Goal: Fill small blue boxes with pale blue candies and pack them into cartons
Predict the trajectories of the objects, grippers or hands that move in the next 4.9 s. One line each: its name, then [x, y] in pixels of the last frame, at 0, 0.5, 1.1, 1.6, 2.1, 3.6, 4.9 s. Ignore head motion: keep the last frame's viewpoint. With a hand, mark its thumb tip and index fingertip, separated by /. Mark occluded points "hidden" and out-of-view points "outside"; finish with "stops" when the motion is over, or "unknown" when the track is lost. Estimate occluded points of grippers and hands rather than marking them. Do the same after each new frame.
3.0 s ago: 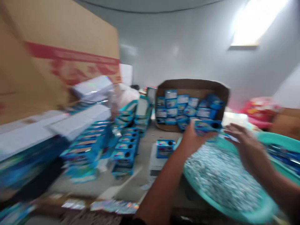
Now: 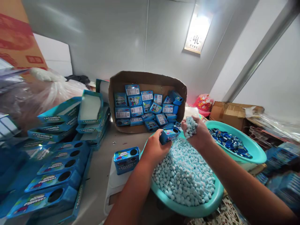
handful of pale blue candies: [190, 126] [186, 123] [187, 123] [182, 124] hidden hidden hidden
left hand: [171, 142]/[168, 137] [172, 143]/[170, 136] [172, 145]/[171, 139] [172, 145]/[173, 135] [172, 144]/[172, 135] [169, 140]/[164, 132] [169, 139]/[164, 129]
right hand: [190, 117]/[189, 117] [189, 113]/[186, 113] [189, 113]/[187, 116] [185, 118]/[182, 119] [176, 126]/[170, 128] [175, 139]/[177, 140] [183, 129]/[181, 131]

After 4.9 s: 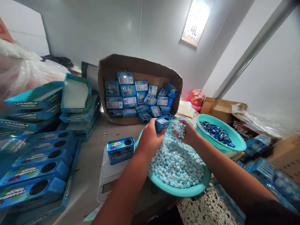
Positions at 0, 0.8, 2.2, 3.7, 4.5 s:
small blue candy box: [163, 124] [164, 125] [166, 127] [166, 126] [161, 132]
handful of pale blue candies: [179, 129] [183, 109] hidden hidden hidden
left hand: [164, 130]/[159, 120] [165, 132]/[162, 123] [165, 132]/[164, 123] [165, 133]/[163, 123] [136, 121]/[138, 122]
right hand: [178, 121]/[176, 123] [186, 103]/[183, 102] [179, 99]/[173, 104] [170, 115]/[167, 115] [161, 122]/[159, 123]

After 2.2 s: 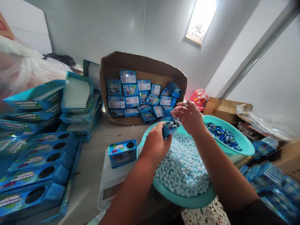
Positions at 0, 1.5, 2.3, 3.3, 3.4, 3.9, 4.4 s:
small blue candy box: [170, 129] [170, 128] [165, 134] [166, 133] [169, 133] [178, 125] [138, 128]
small blue candy box: [123, 153] [123, 153] [123, 153] [123, 153] [123, 153] [123, 153] outside
left hand: [170, 135]/[168, 124] [170, 135]/[168, 125] [138, 122]/[141, 123] [150, 113]/[149, 116] [157, 118]/[157, 120] [140, 145]/[138, 125] unknown
right hand: [185, 99]/[179, 105] [175, 117]/[172, 117] [166, 124]/[163, 125] [165, 121]/[169, 129] [166, 119]/[172, 129] [181, 108]/[182, 122] [129, 134]/[142, 118]

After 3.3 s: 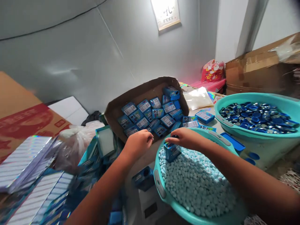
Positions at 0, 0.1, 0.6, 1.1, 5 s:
small blue candy box: [172, 151] [174, 149] [179, 139] [138, 166] hidden
small blue candy box: [143, 179] [143, 179] [143, 179] outside hidden
left hand: [151, 138]/[152, 140] [155, 145]/[157, 145] [150, 175]/[144, 155] outside unknown
right hand: [165, 141]/[175, 144] [166, 137]/[178, 142] [173, 123]/[185, 131] [131, 178]/[141, 153] unknown

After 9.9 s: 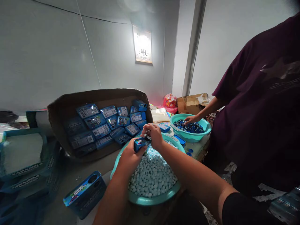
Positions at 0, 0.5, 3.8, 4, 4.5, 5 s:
small blue candy box: [142, 144] [141, 144] hidden [132, 141] [117, 141] outside
right hand: [147, 125]/[145, 128] [148, 124]/[146, 129] [148, 121]/[151, 125] [144, 135]/[145, 132] [134, 143]/[135, 141] [144, 161]/[140, 157]

